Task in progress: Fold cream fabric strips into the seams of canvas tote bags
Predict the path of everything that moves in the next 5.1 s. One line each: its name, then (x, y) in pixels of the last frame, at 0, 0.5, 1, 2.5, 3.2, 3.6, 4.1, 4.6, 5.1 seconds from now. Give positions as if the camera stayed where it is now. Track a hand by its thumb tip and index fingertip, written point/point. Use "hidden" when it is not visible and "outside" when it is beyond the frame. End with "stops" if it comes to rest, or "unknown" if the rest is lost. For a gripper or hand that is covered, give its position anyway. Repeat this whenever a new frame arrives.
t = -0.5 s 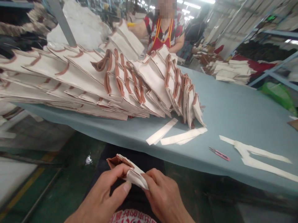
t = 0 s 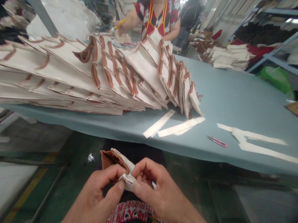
cream canvas tote bag with brown lining: (122, 168) (129, 173) (127, 174) (119, 170) (120, 173) (118, 185) (112, 194) (112, 184) (121, 197)
left hand: (126, 177)/(125, 193) (129, 172)/(128, 190) (127, 175)/(129, 192) (122, 167)/(119, 185) (122, 177)/(121, 189) (110, 182)/(111, 192) (97, 188)/(91, 203) (110, 187)/(94, 206) (114, 189)/(100, 206)
right hand: (124, 188)/(132, 184) (131, 180)/(134, 181) (137, 176)/(135, 184) (118, 183)/(124, 183) (118, 188)/(124, 187) (122, 193)/(123, 187) (102, 183)/(104, 188) (117, 176)/(117, 189) (127, 179)/(124, 184)

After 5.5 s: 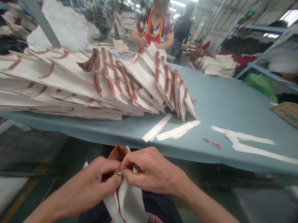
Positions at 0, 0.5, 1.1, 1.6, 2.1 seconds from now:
cream canvas tote bag with brown lining: (126, 192) (117, 177) (132, 167) (132, 166) (138, 169)
right hand: (125, 174)/(124, 179) (124, 192)/(129, 184) (139, 162)/(142, 159) (147, 139)/(148, 140) (156, 129)/(154, 134)

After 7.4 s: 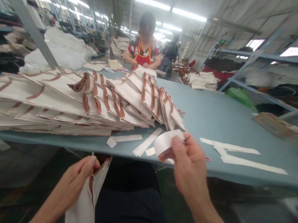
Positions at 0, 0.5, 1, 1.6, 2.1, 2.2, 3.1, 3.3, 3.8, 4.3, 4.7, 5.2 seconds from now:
cream canvas tote bag with brown lining: (88, 195) (132, 216) (105, 211) outside (104, 202) (107, 205) (127, 211) (128, 215) (113, 212) (104, 200) (104, 200) (110, 199)
cream fabric strip: (167, 140) (108, 190) (121, 206) (135, 194) outside outside (149, 204) (158, 215) (132, 209) (126, 206) (126, 203) (130, 200)
left hand: (99, 157)/(97, 170) (127, 218)/(140, 192) (132, 193)/(141, 198) (126, 184)/(125, 203) (75, 149)/(86, 167) unknown
right hand: (174, 132)/(171, 138) (136, 168)/(139, 171) unknown

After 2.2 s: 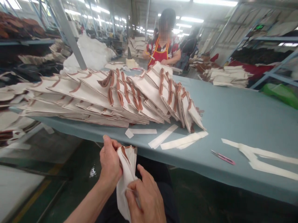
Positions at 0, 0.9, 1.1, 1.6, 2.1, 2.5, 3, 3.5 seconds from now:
cream canvas tote bag with brown lining: (127, 183) (147, 188) (147, 192) (133, 187) (126, 176) (125, 177) (130, 177) (125, 177)
cream fabric strip: (136, 199) (166, 186) (174, 198) (150, 188) (145, 184) (144, 183) (148, 182) (142, 187)
right hand: (128, 194)/(126, 198) (170, 197)/(169, 205) (164, 193)/(165, 205) (143, 179)/(147, 190) (138, 176)/(141, 187) (137, 175)/(140, 184) (140, 175)/(143, 183) (137, 179)/(141, 188)

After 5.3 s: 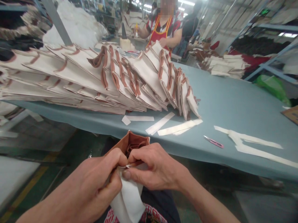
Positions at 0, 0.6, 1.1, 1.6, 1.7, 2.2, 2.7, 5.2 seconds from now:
cream canvas tote bag with brown lining: (129, 177) (132, 172) (129, 173) (125, 179) (122, 179) (133, 178) (138, 181) (106, 203)
cream fabric strip: (131, 195) (134, 187) (127, 193) (130, 196) (130, 196) (135, 195) (135, 204) (46, 213)
left hand: (114, 169)/(121, 178) (123, 162)/(133, 170) (119, 168)/(129, 170) (118, 164)/(120, 177) (125, 162)/(118, 180) (138, 167)/(119, 179) (131, 185)/(120, 198) unknown
right hand: (122, 176)/(137, 175) (130, 171)/(138, 171) (128, 169)/(128, 172) (135, 179)/(140, 182) (138, 178)/(140, 182) (139, 179)/(145, 179) (135, 182)/(146, 189) (118, 206)/(144, 184)

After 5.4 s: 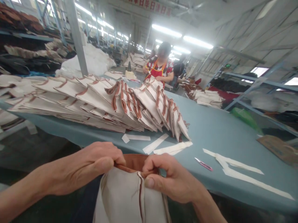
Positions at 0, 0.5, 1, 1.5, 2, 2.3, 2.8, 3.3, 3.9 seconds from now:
cream canvas tote bag with brown lining: (133, 193) (152, 193) (155, 187) (155, 181) (150, 172) (147, 172) (147, 178) (140, 179) (138, 185)
cream fabric strip: (99, 198) (125, 192) (134, 176) (140, 176) (128, 169) (128, 168) (128, 166) hidden hidden
left hand: (117, 161)/(117, 176) (138, 169)/(127, 169) (137, 173)/(139, 148) (145, 169)/(144, 167) (116, 192)/(116, 190) (133, 165)/(142, 146) (126, 171)/(129, 171) (118, 174)/(129, 159) (140, 172)/(141, 179)
right hand: (142, 184)/(152, 183) (164, 158)/(167, 165) (173, 154)/(175, 163) (165, 156)/(170, 166) (162, 162)/(165, 168) (156, 162)/(163, 166) (149, 166)/(160, 169) (141, 173)/(152, 177) (146, 174)/(153, 179)

